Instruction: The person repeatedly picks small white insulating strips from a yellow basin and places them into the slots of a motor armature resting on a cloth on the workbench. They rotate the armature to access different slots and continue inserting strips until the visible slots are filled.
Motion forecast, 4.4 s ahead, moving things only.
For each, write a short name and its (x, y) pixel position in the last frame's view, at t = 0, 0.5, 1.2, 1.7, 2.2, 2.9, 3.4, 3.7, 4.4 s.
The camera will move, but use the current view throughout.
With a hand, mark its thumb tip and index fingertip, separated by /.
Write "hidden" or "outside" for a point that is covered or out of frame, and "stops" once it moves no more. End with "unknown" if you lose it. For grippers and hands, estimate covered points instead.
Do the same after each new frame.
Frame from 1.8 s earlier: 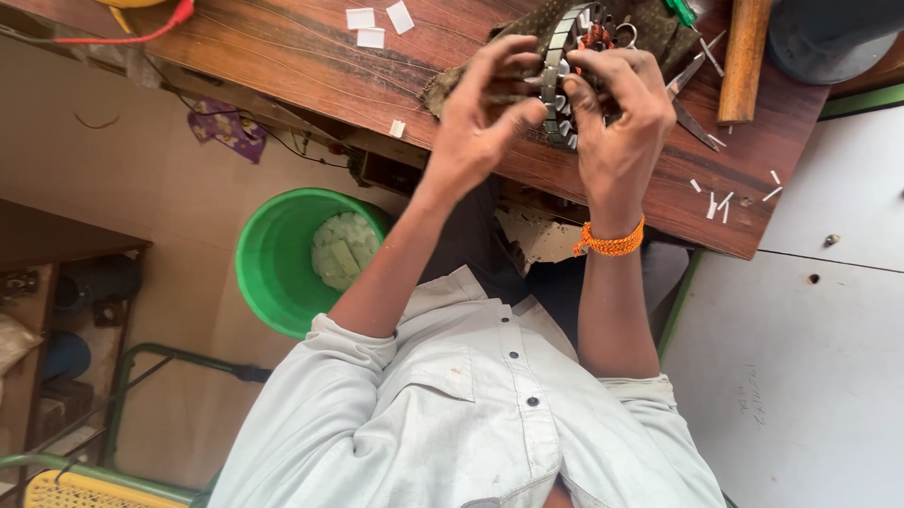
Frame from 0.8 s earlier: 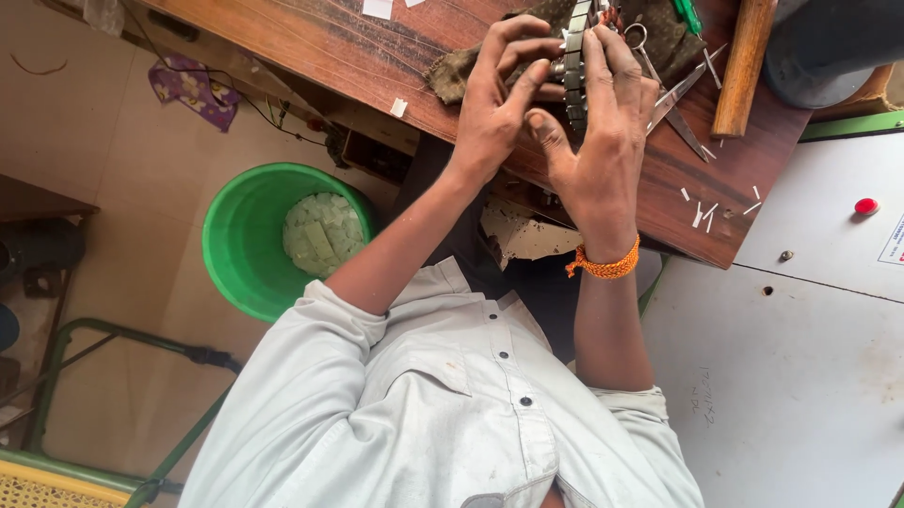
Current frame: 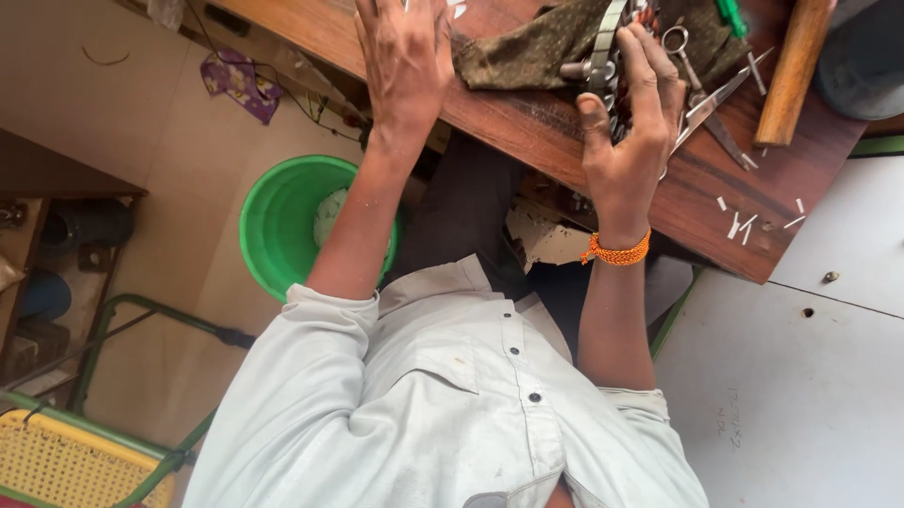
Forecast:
round motor armature with copper windings: (614, 68) (614, 56) (615, 43) (613, 50) (611, 47) (613, 63) (620, 69) (630, 71) (626, 58)
left hand: (443, 16)/outside (614, 119)/(585, 49) (589, 49)/(596, 10) (579, 33)/(576, 36) (441, 5)/outside unknown
right hand: (579, 96)/(626, 31) (607, 48)/(624, 41) (556, 123)/(625, 21) (548, 128)/(624, 25) (558, 81)/(618, 13) (582, 78)/(628, 19) (645, 81)/(656, 41) (652, 113)/(660, 74) (613, 43)/(634, 23)

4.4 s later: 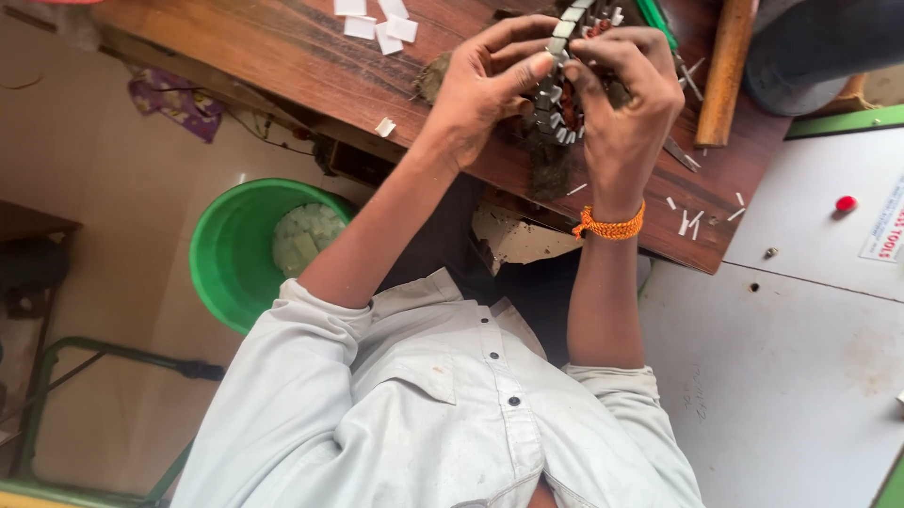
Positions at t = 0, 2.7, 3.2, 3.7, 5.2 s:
round motor armature with copper windings: (573, 71) hidden hidden (539, 83) (560, 9)
left hand: (545, 66)/(549, 17) (397, 241)/(399, 240) (425, 294)/(428, 291) (390, 116)/(401, 104) (553, 53)/outside

